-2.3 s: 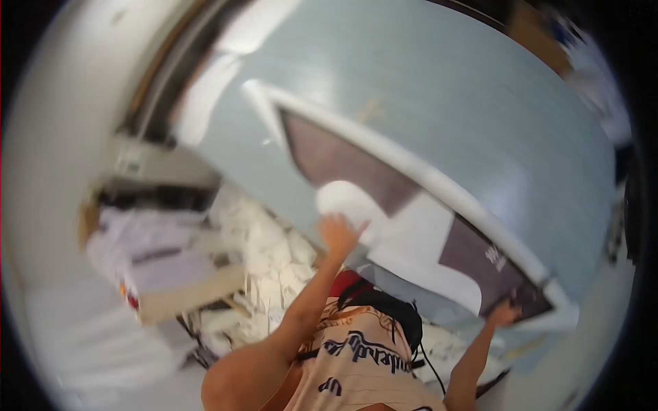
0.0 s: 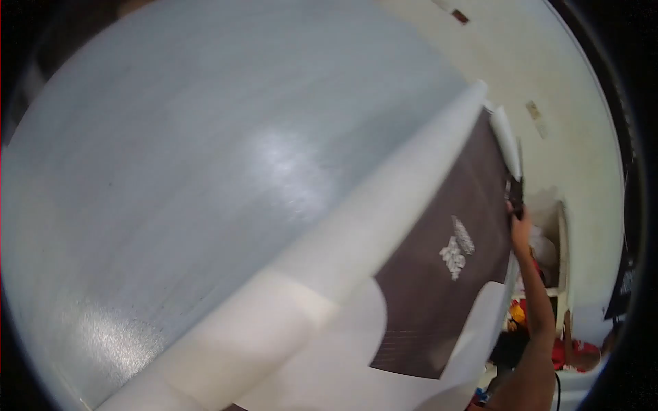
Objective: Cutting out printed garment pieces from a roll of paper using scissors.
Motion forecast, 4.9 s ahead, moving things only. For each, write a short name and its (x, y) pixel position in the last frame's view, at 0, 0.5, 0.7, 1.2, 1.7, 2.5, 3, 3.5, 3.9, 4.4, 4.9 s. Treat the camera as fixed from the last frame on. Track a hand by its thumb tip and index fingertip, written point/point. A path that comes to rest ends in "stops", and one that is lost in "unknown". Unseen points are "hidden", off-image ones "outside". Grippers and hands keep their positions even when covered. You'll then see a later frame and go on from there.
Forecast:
large black scissors: (517, 185) (527, 193) (519, 181) (512, 167) (509, 165) outside outside outside outside outside outside
roll of printed paper: (339, 298) (337, 307) (356, 338) (261, 302) (254, 261) outside (265, 391) (311, 394) (306, 388) (295, 409) (306, 372)
right hand: (512, 207)/(517, 204) (519, 203)/(526, 203) (512, 191)/(518, 192) (508, 171)/(511, 175) (503, 179)/(510, 181) outside outside outside outside outside outside

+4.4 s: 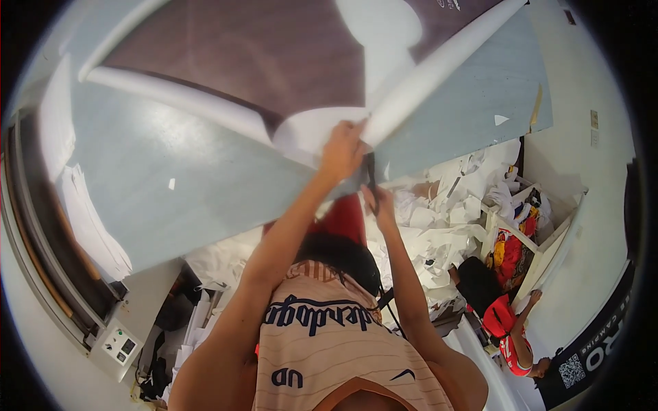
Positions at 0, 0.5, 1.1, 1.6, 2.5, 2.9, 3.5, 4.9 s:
large black scissors: (371, 175) (376, 193) (374, 157) (370, 147) (369, 127) (377, 99) (416, 45) (394, 114)
roll of printed paper: (370, 51) (378, 52) (381, 47) (374, 34) (381, 28) (384, 24) (358, 26) (371, 39)
left hand: (362, 146)/(365, 126) (379, 166)/(393, 153) (371, 167)/(364, 140) (376, 171)/(365, 141) (380, 172)/(357, 138) (381, 173)/(362, 141) (323, 156)/(291, 146) (356, 136)/(352, 138)
right hand: (362, 187)/(367, 199) (365, 184)/(369, 193) (368, 159)/(367, 170) (365, 142)/(363, 154) (359, 120)/(361, 138) (365, 102)/(375, 122) (423, 79)/(438, 86) (413, 129)/(427, 124)

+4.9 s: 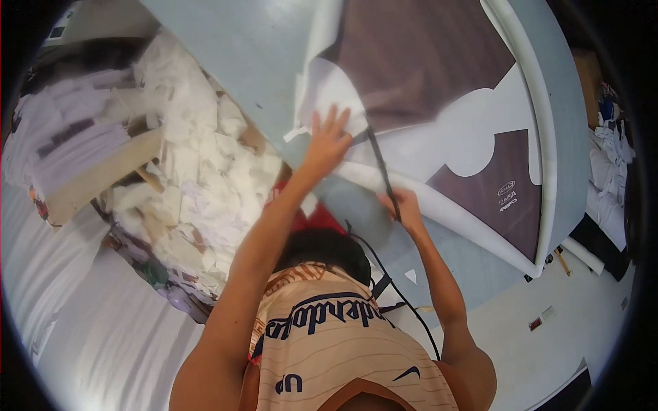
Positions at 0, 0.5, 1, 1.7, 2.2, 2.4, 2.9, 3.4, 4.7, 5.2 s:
large black scissors: (383, 173) (380, 161) (376, 131) (382, 96) (388, 76) (381, 68) (368, 53) (369, 88) (74, 68) (60, 74)
roll of printed paper: (452, 134) (447, 125) (447, 109) (455, 101) (448, 99) (447, 99) (448, 96) hidden hidden hidden
white paper offcut: hidden hidden hidden (331, 101) (328, 106) (326, 105) (324, 111) (293, 116) (97, 134) hidden
left hand: (347, 143)/(344, 140) (344, 144)/(342, 145) (339, 147)/(340, 144) (331, 101)/(291, 69) (326, 100)/(285, 69) (327, 101)/(286, 69) (326, 101)/(287, 70) (299, 117)/(257, 87) (87, 114)/(87, 113) (14, 183)/(13, 186)
right hand: (376, 196)/(386, 207) (377, 185)/(387, 197) (374, 153)/(391, 165) (385, 116)/(407, 119) (389, 90)/(411, 87) (386, 82)/(407, 79) (369, 68)/(392, 60) (390, 119)/(411, 113) (79, 78)/(86, 68) (64, 73)/(67, 65)

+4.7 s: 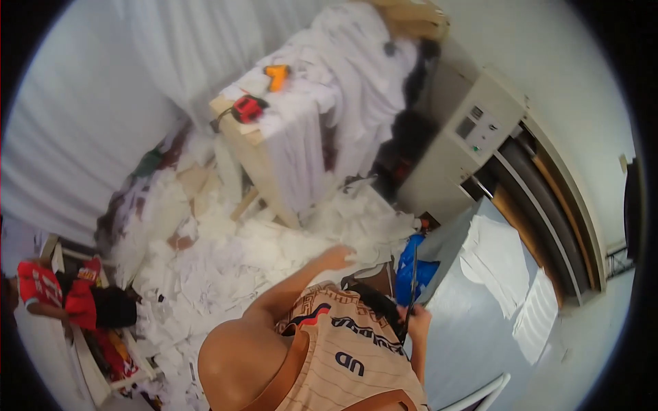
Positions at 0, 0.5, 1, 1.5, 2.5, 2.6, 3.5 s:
large black scissors: (413, 290) (420, 217) (442, 169) (423, 188) outside outside outside
roll of printed paper: (483, 398) (483, 398) (483, 398) (483, 398) (483, 398) (483, 398) outside
small white charger block: hidden hidden (259, 94) (291, 189) (380, 410) outside outside
left hand: (354, 264)/(355, 253) (328, 84)/(325, 78) (292, 60)/(284, 59) (428, 83)/(428, 88) outside outside outside
right hand: (397, 311)/(402, 318) (418, 238)/(424, 243) (434, 183)/(440, 189) (411, 193)/(411, 203) outside outside outside

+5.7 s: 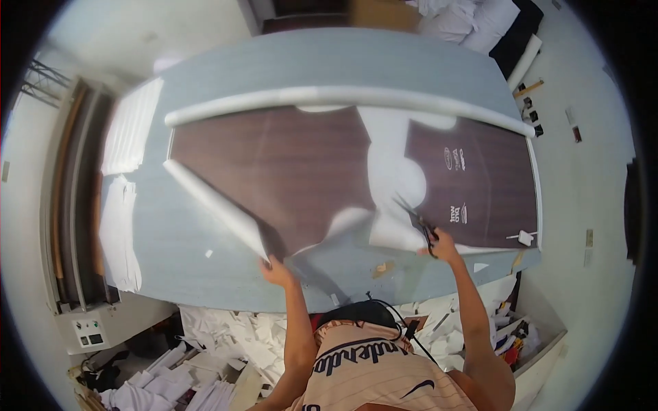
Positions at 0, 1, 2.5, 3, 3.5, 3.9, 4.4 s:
large black scissors: (419, 222) (413, 298) (438, 372) (461, 367) (465, 369) (500, 353) (559, 300)
roll of printed paper: (380, 175) (378, 234) (442, 343) (328, 190) (328, 190) (328, 190) (482, 247)
small white charger block: (525, 238) (525, 238) hidden hidden hidden (487, 326) (490, 200)
left hand: (272, 255)/(261, 255) (263, 302)/(265, 298) (397, 351)/(396, 348) (454, 346)/(456, 339) (452, 302)/(456, 301) (487, 331)/(488, 319) (511, 222)/(516, 208)
right hand: (420, 253)/(434, 238) (420, 317)/(423, 315) (423, 383)/(426, 382) (455, 371)/(454, 376) (464, 374)/(462, 377) (495, 357)/(495, 362) (552, 305)/(551, 311)

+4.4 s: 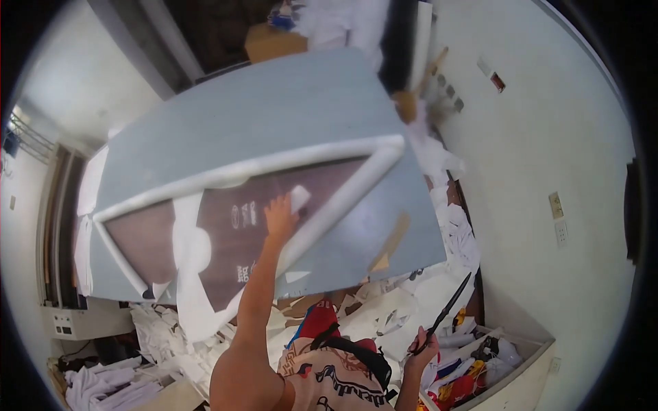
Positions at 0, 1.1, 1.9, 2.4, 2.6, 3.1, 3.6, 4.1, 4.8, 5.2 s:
large black scissors: (440, 319) (407, 330) (165, 275) (158, 201) (159, 187) (156, 175) (167, 280) (168, 302) (166, 267) (167, 256)
roll of printed paper: (206, 236) (204, 249) (164, 250) (165, 243) (159, 233) (162, 223) (154, 249) (169, 245) (177, 234) (179, 233)
small white charger block: (299, 197) (381, 251) stops
left hand: (294, 212)/(288, 194) (365, 270)/(361, 250) (145, 287)/(141, 281) (142, 291)/(141, 289) (136, 290)/(134, 288) (127, 294)/(122, 289) (152, 299)/(148, 286) (163, 300)/(163, 298) stops
right hand: (422, 328)/(422, 338) (402, 334)/(399, 344) (167, 290)/(172, 291) (155, 216)/(164, 216) (153, 198)/(163, 199) (151, 190)/(161, 190) (162, 291)/(169, 299) (166, 307)/(170, 317) (162, 274)/(169, 284) (163, 262)/(167, 272)

